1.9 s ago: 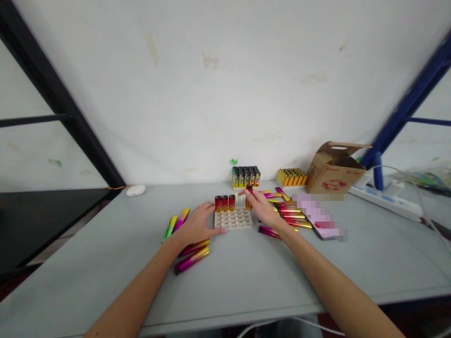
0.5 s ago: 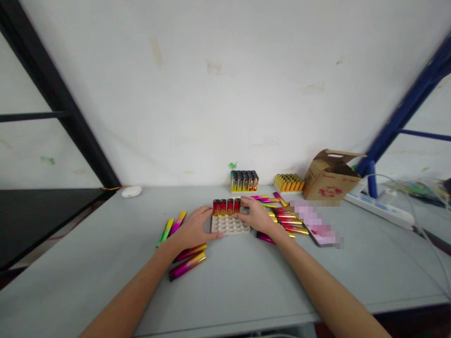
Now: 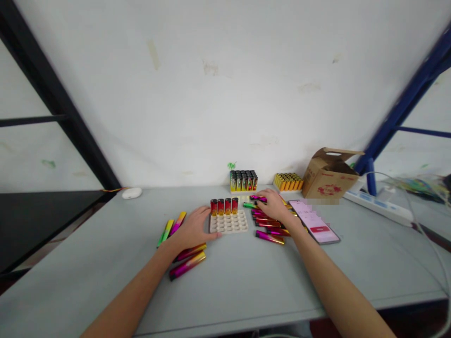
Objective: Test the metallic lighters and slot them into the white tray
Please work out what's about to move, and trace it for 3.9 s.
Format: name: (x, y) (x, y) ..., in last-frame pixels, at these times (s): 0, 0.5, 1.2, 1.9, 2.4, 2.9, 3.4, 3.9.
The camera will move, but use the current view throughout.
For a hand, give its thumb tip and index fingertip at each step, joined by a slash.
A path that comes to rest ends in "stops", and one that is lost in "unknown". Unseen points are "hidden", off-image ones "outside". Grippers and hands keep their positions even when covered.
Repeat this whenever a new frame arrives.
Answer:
green and gold metallic lighter: (249, 206) (248, 207) (253, 194) (245, 204) stops
red and gold metallic lighter: hidden hidden hidden hidden hidden (263, 217) (258, 217) (262, 196)
right hand: (257, 201)/(254, 198) (251, 207)/(249, 207) (252, 194)/(251, 192) (245, 206)/(241, 203) (248, 201)/(244, 197) (261, 219)/(257, 218) (252, 216)/(250, 217) (262, 190)/(261, 191)

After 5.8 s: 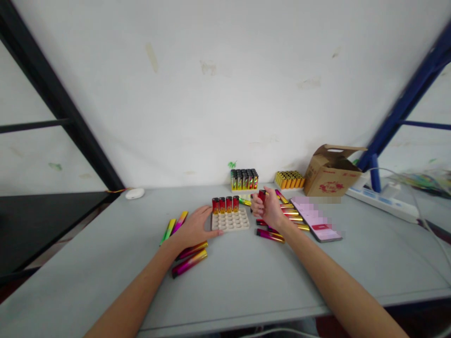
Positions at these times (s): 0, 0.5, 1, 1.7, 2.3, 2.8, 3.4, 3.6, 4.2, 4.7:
red and gold metallic lighter: (261, 199) (261, 199) (261, 198) (253, 199) (235, 213) (213, 211) (215, 217) stops
left hand: (222, 231)/(217, 209) (223, 231)/(218, 209) (222, 231)/(217, 209) (219, 220)/(213, 202) (240, 225)/(236, 213) (221, 207)/(224, 212) (214, 201)/(217, 219) (216, 204)/(219, 219) (218, 206)/(219, 217) (214, 200)/(219, 218)
right hand: (261, 187)/(262, 202) (259, 188)/(263, 202) (261, 187)/(261, 201) (255, 189)/(250, 191) (237, 213)/(235, 205) (250, 191)/(244, 195) (256, 191)/(252, 191) stops

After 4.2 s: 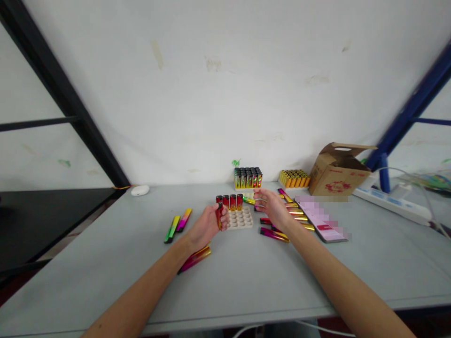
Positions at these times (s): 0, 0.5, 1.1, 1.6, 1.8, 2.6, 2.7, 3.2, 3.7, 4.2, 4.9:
red and gold metallic lighter: (220, 215) (219, 212) (218, 214) (218, 215) (220, 216) (219, 212) (219, 213) (217, 215) (219, 214) (223, 213) (239, 206)
left hand: (222, 204)/(223, 215) (218, 198)/(223, 215) (217, 204)/(219, 214) (219, 205)/(220, 213) (221, 207)/(222, 213) (219, 201)/(221, 214) (219, 202)/(220, 215) (220, 206)/(218, 216) (223, 206)/(221, 214) (225, 203)/(227, 210) (239, 215)/(241, 212)
right hand: (259, 191)/(254, 192) (259, 191)/(255, 192) (259, 191)/(255, 192) (260, 193)/(256, 189) (258, 193)/(255, 192) (258, 193)/(254, 193) (257, 193)/(254, 193) (257, 193)/(254, 193) (257, 194)/(254, 193) (256, 194)/(252, 193) (244, 201)/(242, 205)

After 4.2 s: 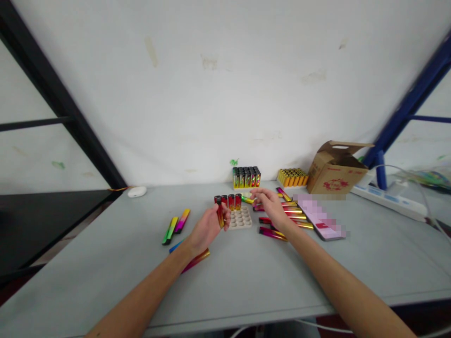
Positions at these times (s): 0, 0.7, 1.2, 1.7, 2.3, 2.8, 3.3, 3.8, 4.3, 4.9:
red and gold metallic lighter: (221, 214) (239, 205) (252, 197) (250, 199) (246, 199) stops
red and gold metallic lighter: hidden hidden hidden hidden hidden (271, 220) (271, 220) (271, 220) (262, 216) (259, 194)
left hand: (223, 204)/(226, 211) (237, 215)/(239, 213) (208, 199)/(205, 194) (221, 217)/(214, 203) (222, 219)/(219, 211) (223, 231)/(217, 209) (223, 232)/(217, 209) (222, 228)/(216, 208) (224, 227)/(217, 207) (226, 226)/(220, 206)
right hand: (254, 194)/(251, 193) (242, 202)/(241, 205) (250, 197)/(251, 193) (248, 200)/(247, 193) (249, 205)/(246, 200) (262, 198)/(258, 198) (269, 201)/(266, 203) (265, 220)/(263, 216) (258, 221)/(258, 219) (255, 194)/(254, 191)

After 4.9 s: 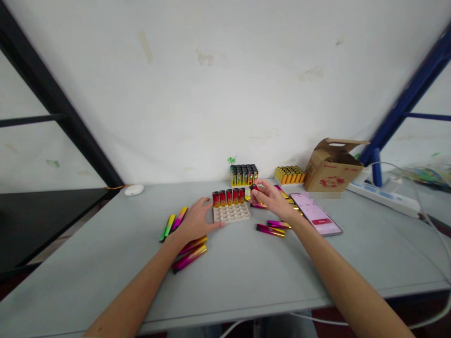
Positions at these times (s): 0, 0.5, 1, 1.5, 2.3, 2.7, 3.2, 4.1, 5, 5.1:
red and gold metallic lighter: (256, 192) (254, 195) (254, 196) (236, 209) (207, 201) (206, 206) (209, 209) (209, 202) (232, 201) (228, 204)
left hand: (224, 224)/(218, 203) (224, 224)/(216, 201) (223, 209)/(217, 215) (242, 222)/(240, 226) (214, 196)/(217, 196) (206, 192)/(208, 208) (212, 202)/(212, 209) (210, 198)/(214, 201) (214, 206)/(212, 200) (214, 209)/(210, 197)
right hand: (252, 192)/(251, 189) (248, 194)/(247, 196) (251, 189)/(248, 190) (232, 210)/(224, 209) (258, 187)/(254, 191) (256, 196)/(253, 195) (256, 195)/(253, 194) (257, 190)/(253, 189) (231, 201)/(227, 195) (227, 203)/(223, 198)

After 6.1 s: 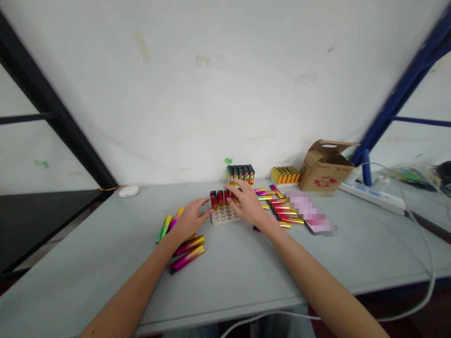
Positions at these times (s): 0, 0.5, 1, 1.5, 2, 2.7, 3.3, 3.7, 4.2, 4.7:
red and gold metallic lighter: (278, 201) (278, 201) (277, 200) (271, 184) (241, 182) (247, 191) (242, 194) (235, 202) (217, 203) (213, 203)
left hand: (213, 209)/(212, 201) (213, 208)/(214, 201) (213, 208)/(213, 204) (212, 204)/(214, 192) (212, 206)/(215, 194) (213, 210)/(208, 192) (203, 200)/(204, 192) (227, 216)/(228, 207) (225, 207)/(225, 206) (219, 203)/(220, 198)
right hand: (232, 198)/(225, 188) (274, 198)/(273, 200) (273, 200)/(273, 200) (271, 182)/(269, 182) (244, 174)/(236, 176) (248, 179)/(245, 195) (245, 179)/(240, 187) (231, 193)/(232, 192) (256, 176)/(251, 181) (268, 177)/(263, 185)

